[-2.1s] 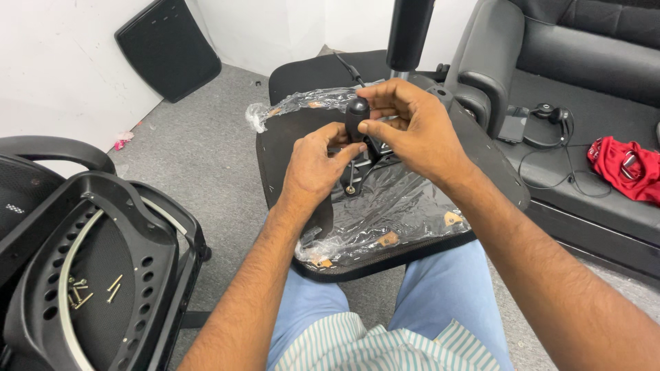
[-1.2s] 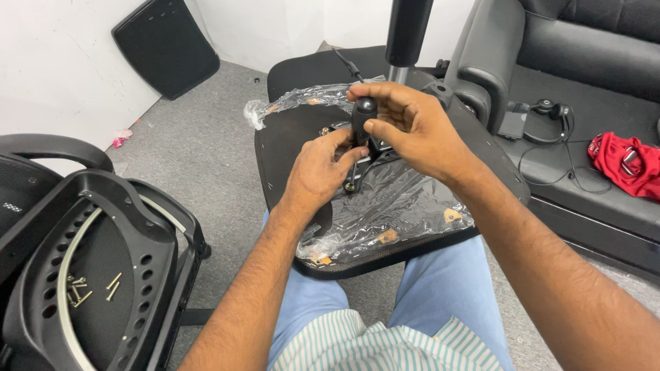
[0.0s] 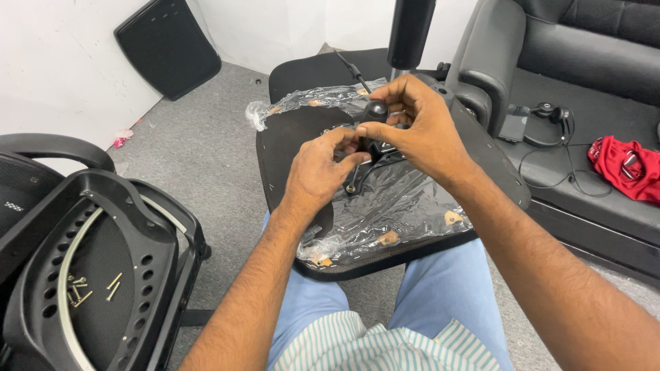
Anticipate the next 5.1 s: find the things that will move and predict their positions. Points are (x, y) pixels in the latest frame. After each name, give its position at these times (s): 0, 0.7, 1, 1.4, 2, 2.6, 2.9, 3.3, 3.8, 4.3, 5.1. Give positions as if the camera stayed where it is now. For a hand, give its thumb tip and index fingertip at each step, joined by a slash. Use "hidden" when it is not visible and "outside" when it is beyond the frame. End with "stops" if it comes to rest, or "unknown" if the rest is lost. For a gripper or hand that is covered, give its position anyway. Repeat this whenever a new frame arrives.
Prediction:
black-handled screwdriver: (373, 118) (368, 120) (372, 116) (366, 123) (364, 123) (363, 125) (360, 124) (366, 125) (364, 124) (364, 124) (367, 120)
right hand: (362, 129)/(375, 104) (374, 129)/(364, 95) (361, 126)/(380, 101) (371, 131)/(357, 94) (372, 136)/(358, 96) (358, 140)/(366, 108) (370, 139)/(357, 99) (364, 140)/(375, 111) (369, 137)/(359, 100) (370, 138)/(360, 101) (372, 132)/(369, 98)

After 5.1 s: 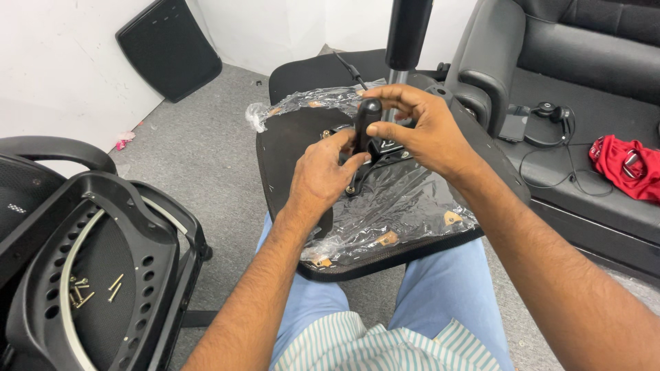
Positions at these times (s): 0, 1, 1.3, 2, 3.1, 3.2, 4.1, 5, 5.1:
left hand: (368, 157)/(359, 141) (374, 156)/(362, 146) (372, 156)/(365, 139) (370, 158)/(360, 146) (373, 152)/(360, 134) (367, 151)/(360, 134) (366, 150)/(360, 128) (378, 153)/(365, 119) (382, 152)/(364, 118)
right hand: (372, 133)/(368, 99) (364, 142)/(370, 112) (371, 140)/(358, 105) (368, 142)/(359, 106) (365, 142)/(367, 105) (372, 139)/(360, 102) (372, 141)/(360, 97) (372, 140)/(366, 108) (370, 142)/(373, 113)

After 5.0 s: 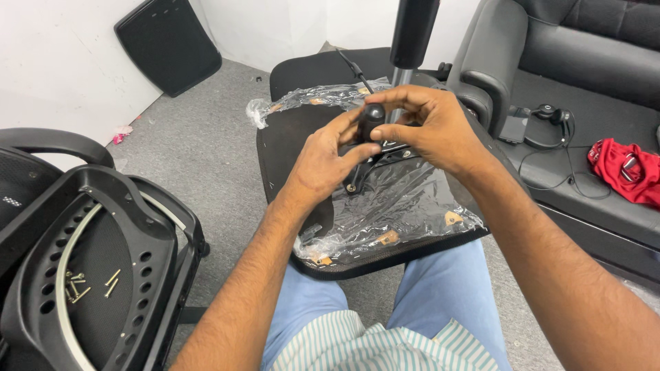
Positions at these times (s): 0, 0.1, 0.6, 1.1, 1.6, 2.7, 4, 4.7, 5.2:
black-handled screwdriver: (371, 122) (375, 123) (373, 124) (370, 126) (364, 124) (373, 122) (429, 107) (408, 107) (409, 104)
left hand: (381, 149)/(368, 115) (385, 148)/(367, 113) (373, 145)/(368, 120) (382, 150)/(372, 126) (376, 145)/(365, 114) (371, 152)/(375, 132) (297, 155)/(285, 133) (288, 142)/(260, 131) (296, 175)/(251, 174)
right hand: (375, 136)/(370, 104) (374, 138)/(377, 109) (376, 141)/(363, 96) (367, 145)/(365, 113) (376, 135)/(363, 95) (371, 137)/(369, 104) (410, 101)/(429, 84) (389, 105)/(404, 101) (388, 105)/(399, 99)

